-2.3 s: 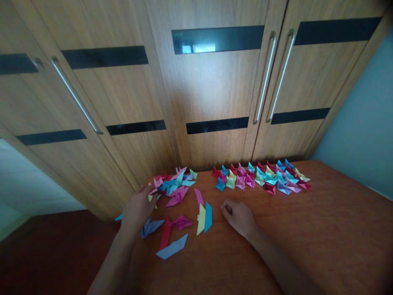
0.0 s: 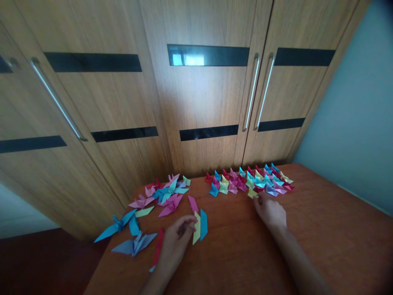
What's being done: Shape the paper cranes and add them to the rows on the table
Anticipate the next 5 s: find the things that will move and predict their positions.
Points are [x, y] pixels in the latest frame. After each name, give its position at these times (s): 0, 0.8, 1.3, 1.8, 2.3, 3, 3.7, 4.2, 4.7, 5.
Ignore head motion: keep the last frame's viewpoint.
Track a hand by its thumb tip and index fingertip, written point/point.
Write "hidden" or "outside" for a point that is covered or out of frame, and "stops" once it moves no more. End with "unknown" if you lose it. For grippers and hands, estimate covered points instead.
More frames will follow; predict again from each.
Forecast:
lavender origami boat: hidden hidden hidden hidden hidden [198, 204] [208, 219] [207, 225] [247, 194] [243, 195]
left hand: [194, 224]/[197, 222] [198, 228]/[202, 226] [154, 195]/[156, 189] [182, 182]/[184, 179] [188, 186]/[187, 180] [193, 199]/[192, 196] [202, 222]/[203, 219] [200, 226]/[204, 227] [199, 228]/[204, 222] [203, 230]/[208, 227]
right hand: [255, 197]/[257, 198] [252, 196]/[254, 196] [228, 213]/[229, 218] [228, 212]/[230, 217] [228, 212]/[229, 216] [222, 218]/[218, 211] [216, 224]/[211, 220] [214, 226]/[214, 229] [247, 196]/[248, 197] [246, 200]/[249, 201]

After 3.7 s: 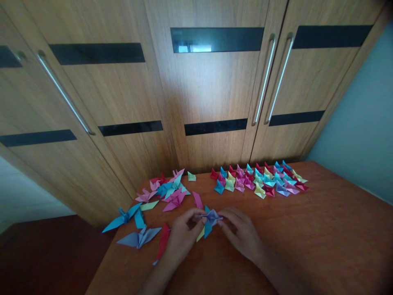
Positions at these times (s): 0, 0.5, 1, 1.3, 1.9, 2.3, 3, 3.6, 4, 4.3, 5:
lavender origami boat: [212, 217] [211, 224] [255, 193] [250, 193] stops
left hand: [206, 219]/[207, 216] [204, 224]/[208, 224] [203, 225]/[208, 220] [207, 227]/[213, 225] [210, 231]/[217, 231] [209, 231]/[217, 230] [197, 209]/[200, 207] [191, 199]/[194, 195] [191, 176]/[195, 175] [192, 174]/[196, 174] unknown
right hand: [221, 222]/[216, 218] [219, 224]/[218, 227] [254, 194]/[256, 195] [253, 198]/[256, 199] [252, 197]/[254, 198] [253, 199]/[257, 202] [245, 201]/[244, 200] [238, 205]/[236, 205] [257, 195]/[256, 192] [259, 195]/[258, 187] [258, 195]/[258, 191]

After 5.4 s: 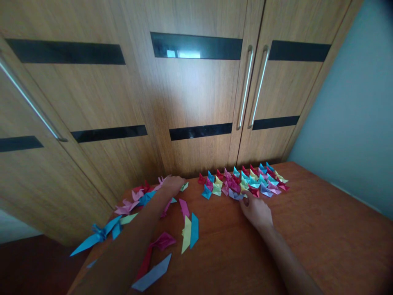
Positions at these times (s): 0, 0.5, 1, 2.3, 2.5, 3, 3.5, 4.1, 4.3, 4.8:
light green origami boat: [184, 187] [191, 187] [193, 226] [196, 237] [196, 238] [225, 202] stops
left hand: [183, 188]/[183, 184] [183, 188]/[188, 187] [186, 234]/[190, 226] [188, 238]/[192, 235] [189, 238]/[192, 237] [187, 238]/[192, 235] [189, 242]/[197, 240] [180, 238]/[190, 232] [158, 225]/[164, 217] [122, 208]/[122, 199]
right hand: [243, 200]/[243, 194] [241, 200]/[242, 200] [242, 199]/[244, 200] [202, 236]/[202, 239] [202, 237]/[202, 241] [228, 208]/[229, 208] [227, 204]/[229, 203] [222, 210]/[227, 216] [210, 225]/[214, 232] [210, 228]/[214, 236]

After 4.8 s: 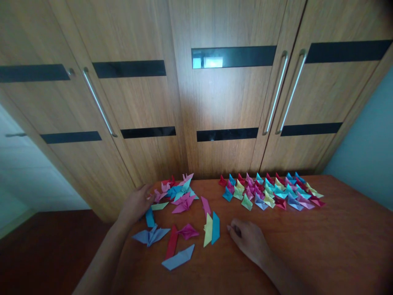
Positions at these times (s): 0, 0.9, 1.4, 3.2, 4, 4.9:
blue paper crane: [174, 191] [159, 182] [161, 188] [164, 202] stops
magenta origami boat: [189, 231] [189, 231] [189, 231] [193, 231] [218, 225] [227, 223]
left hand: [156, 193]/[155, 186] [162, 184]/[162, 182] [161, 192]/[163, 188] [189, 235]/[194, 231] [214, 233]/[216, 217] [220, 229]/[222, 226]
right hand: [231, 227]/[235, 235] [231, 227]/[234, 235] [231, 228]/[235, 235] [231, 228]/[234, 235] [228, 225]/[225, 229] [239, 219]/[236, 222]

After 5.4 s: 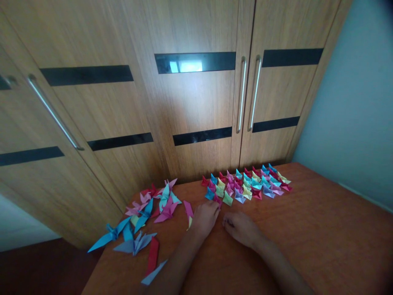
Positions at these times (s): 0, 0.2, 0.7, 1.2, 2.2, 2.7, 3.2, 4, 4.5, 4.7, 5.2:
bright pink paper crane: [166, 211] [166, 211] [166, 211] [166, 211] [168, 211] [182, 213] [200, 230] [199, 236] [198, 226] [200, 226] [206, 225]
flat lavender folded paper: [154, 275] [154, 275] [154, 275] [171, 261] [158, 260] stops
left hand: [218, 210]/[220, 211] [219, 209]/[220, 209] [215, 213]/[219, 207] [163, 282]/[173, 270] [157, 214]/[160, 201] [169, 214]/[175, 209] [196, 232]/[197, 235] [193, 237]/[195, 240] [186, 231]/[186, 236] [188, 232]/[187, 238] [198, 230]/[200, 237]
right hand: [227, 223]/[227, 228] [227, 223]/[227, 229] [226, 222]/[227, 228] [213, 236]/[214, 234] [177, 207]/[174, 206] [194, 211]/[194, 207] [204, 225]/[203, 223] [210, 231]/[209, 231] [214, 221]/[217, 227] [217, 219]/[221, 227] [214, 230]/[218, 233]

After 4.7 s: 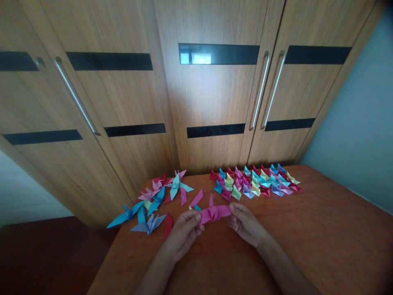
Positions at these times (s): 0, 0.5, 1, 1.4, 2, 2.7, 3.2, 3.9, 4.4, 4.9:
bright pink paper crane: [214, 212] [218, 212] [233, 205] [231, 203] [232, 203] [236, 203] stops
pale turquoise paper crane: [176, 185] [176, 185] [176, 185] [176, 185] [176, 185] [175, 185] [187, 191] [212, 222] [210, 227] [212, 222]
left hand: [202, 216]/[201, 222] [211, 216]/[212, 223] [210, 218]/[214, 223] [210, 218]/[215, 224] [209, 218]/[214, 224] [180, 179]/[178, 173] [184, 191]/[186, 190] [210, 222]/[209, 221] [210, 226]/[209, 228] [204, 220]/[205, 224]
right hand: [230, 208]/[232, 216] [226, 217]/[229, 221] [241, 211]/[242, 215] [240, 207]/[241, 209] [240, 207]/[243, 209] [210, 225]/[212, 231] [211, 217]/[214, 229] [216, 216]/[217, 216] [214, 224]/[212, 228] [223, 217]/[223, 222]

